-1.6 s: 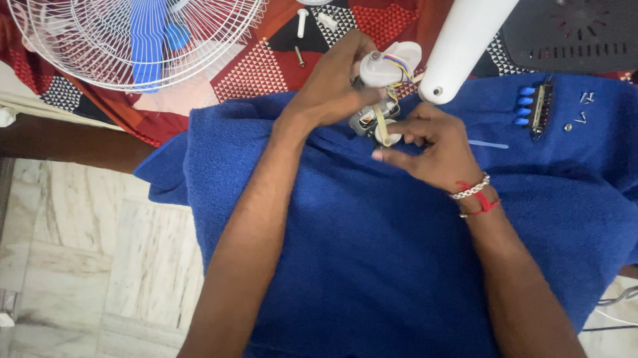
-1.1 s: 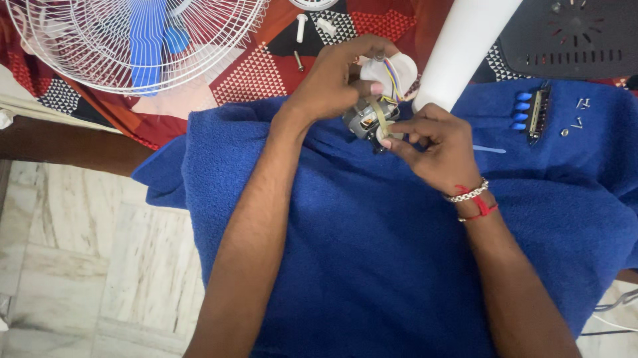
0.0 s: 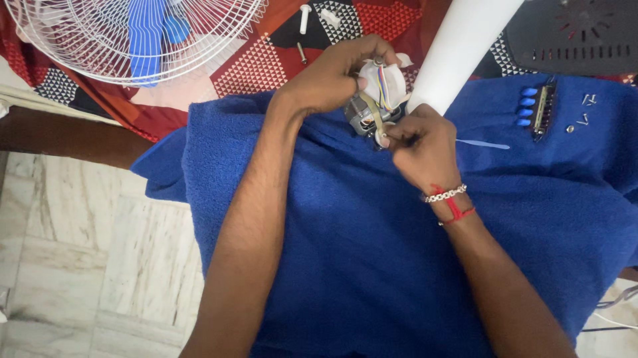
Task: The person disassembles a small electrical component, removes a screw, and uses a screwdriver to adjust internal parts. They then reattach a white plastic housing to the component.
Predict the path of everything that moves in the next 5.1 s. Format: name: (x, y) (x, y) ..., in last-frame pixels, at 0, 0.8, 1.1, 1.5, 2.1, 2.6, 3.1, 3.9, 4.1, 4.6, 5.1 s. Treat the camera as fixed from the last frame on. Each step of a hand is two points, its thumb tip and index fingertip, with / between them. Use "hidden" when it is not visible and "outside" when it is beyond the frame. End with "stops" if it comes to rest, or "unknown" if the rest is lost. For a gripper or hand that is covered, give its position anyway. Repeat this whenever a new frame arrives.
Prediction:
fan motor with white plastic housing: (377, 101) (375, 99) (373, 98) (372, 97) (375, 96) (378, 100) (381, 98) (388, 87) stops
white plastic fan stand column: (462, 50) (461, 41) (464, 38) (474, 35) (463, 54) stops
left hand: (360, 89)/(395, 64) (374, 96)/(385, 60) (370, 95)/(381, 53) (367, 99)/(385, 62) (387, 100)/(384, 53) (377, 130)/(392, 55) (385, 129)/(383, 45) (389, 123)/(391, 33) (390, 124)/(393, 27) stops
right hand: (383, 138)/(389, 131) (384, 113)/(399, 110) (395, 99)/(410, 101) (411, 82)/(423, 77) (383, 140)/(390, 129) (386, 144)/(393, 135) (422, 127)/(415, 110) (402, 124)/(406, 112) (404, 121)/(406, 114) (401, 119)/(407, 108) (401, 115)/(430, 97)

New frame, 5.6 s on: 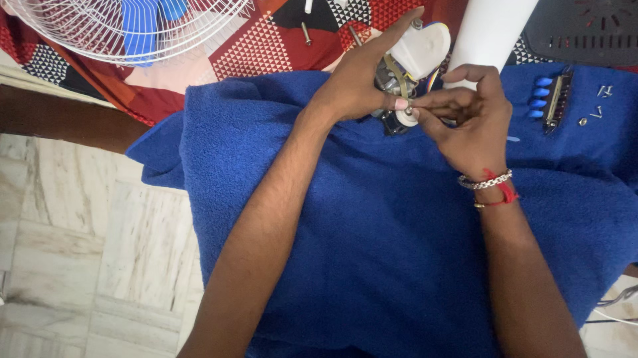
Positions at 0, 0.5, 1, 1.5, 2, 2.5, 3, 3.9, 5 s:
left hand: (404, 111)/(416, 7) (403, 111)/(418, 7) (406, 91)/(417, 10) (400, 89)/(411, 17) stops
right hand: (417, 107)/(451, 80) (411, 109)/(444, 77) (412, 109)/(447, 78) (410, 108)/(449, 75) (415, 108)/(443, 74) (410, 108)/(450, 79) (409, 105)/(459, 90) (408, 105)/(436, 103) (397, 113)/(415, 110)

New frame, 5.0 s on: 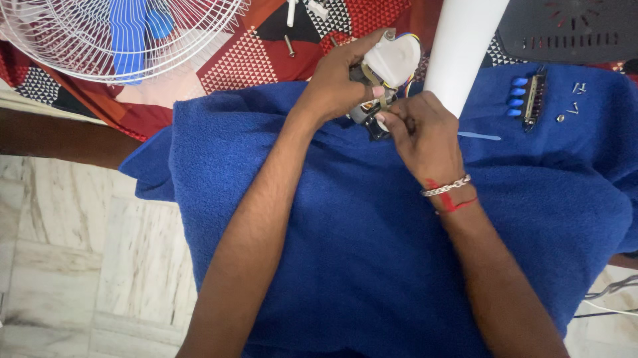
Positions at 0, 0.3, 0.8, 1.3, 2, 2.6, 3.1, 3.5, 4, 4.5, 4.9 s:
thin blue screwdriver: (474, 135) (474, 135) (474, 135) (474, 135) (464, 132) (422, 104) (421, 93) (419, 94) (412, 93) (413, 91) (406, 94)
left hand: (381, 94)/(385, 27) (382, 94)/(386, 27) (382, 94)/(388, 27) (379, 97)/(386, 34) (388, 123)/(380, 21) stops
right hand: (380, 116)/(396, 113) (388, 120)/(404, 114) (387, 112)/(399, 106) (383, 107)/(398, 119) (472, 139)/(475, 129) (429, 114)/(427, 96) (430, 86)/(421, 87) (427, 88)/(415, 90) (421, 87)/(423, 72) (418, 84)/(426, 63) (424, 75)/(415, 64)

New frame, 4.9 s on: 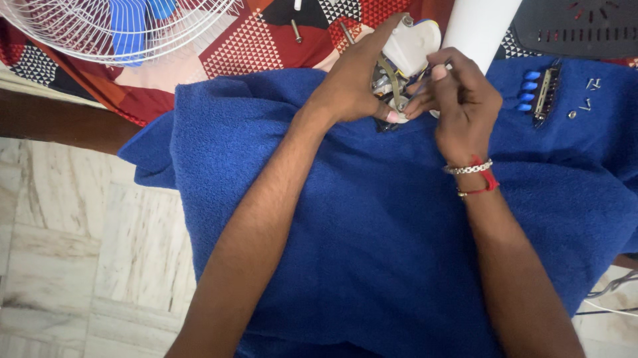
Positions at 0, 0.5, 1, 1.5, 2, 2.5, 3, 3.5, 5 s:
thin blue screwdriver: (427, 84) (425, 90) (417, 97) (422, 93) stops
left hand: (396, 119)/(400, 16) (395, 120)/(401, 14) (396, 120)/(402, 15) (393, 97)/(399, 13) stops
right hand: (439, 67)/(430, 55) (444, 70)/(429, 63) (441, 76)/(437, 66) (435, 80)/(420, 69) (436, 80)/(432, 76) (425, 75)/(429, 80) (439, 67)/(436, 66) (440, 84)/(430, 79) (434, 75)/(425, 65)

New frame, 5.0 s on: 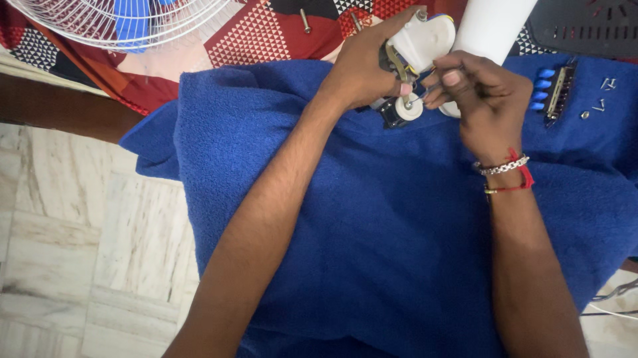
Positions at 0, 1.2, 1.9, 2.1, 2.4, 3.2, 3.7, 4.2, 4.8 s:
right hand: (447, 69)/(438, 59) (451, 62)/(452, 56) (442, 70)/(438, 67) (431, 80)/(422, 86) (434, 72)/(423, 80) (424, 82)/(446, 60) (443, 73)/(474, 59) (445, 73)/(469, 66) (448, 72)/(445, 69)

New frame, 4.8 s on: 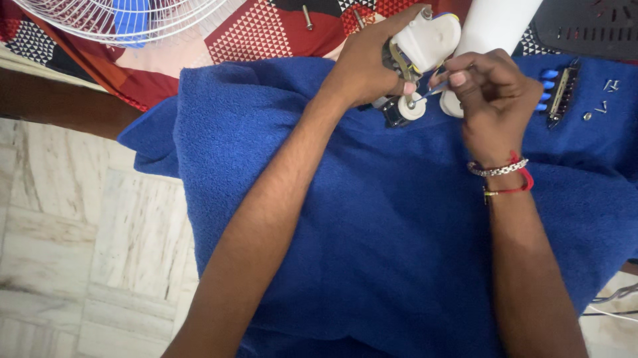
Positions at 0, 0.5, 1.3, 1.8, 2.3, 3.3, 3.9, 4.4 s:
right hand: (453, 71)/(449, 68) (455, 68)/(461, 51) (442, 73)/(443, 72) (447, 70)/(456, 78) (450, 75)/(461, 80) (453, 72)/(446, 72) (438, 79)/(434, 74) (467, 102)/(453, 83)

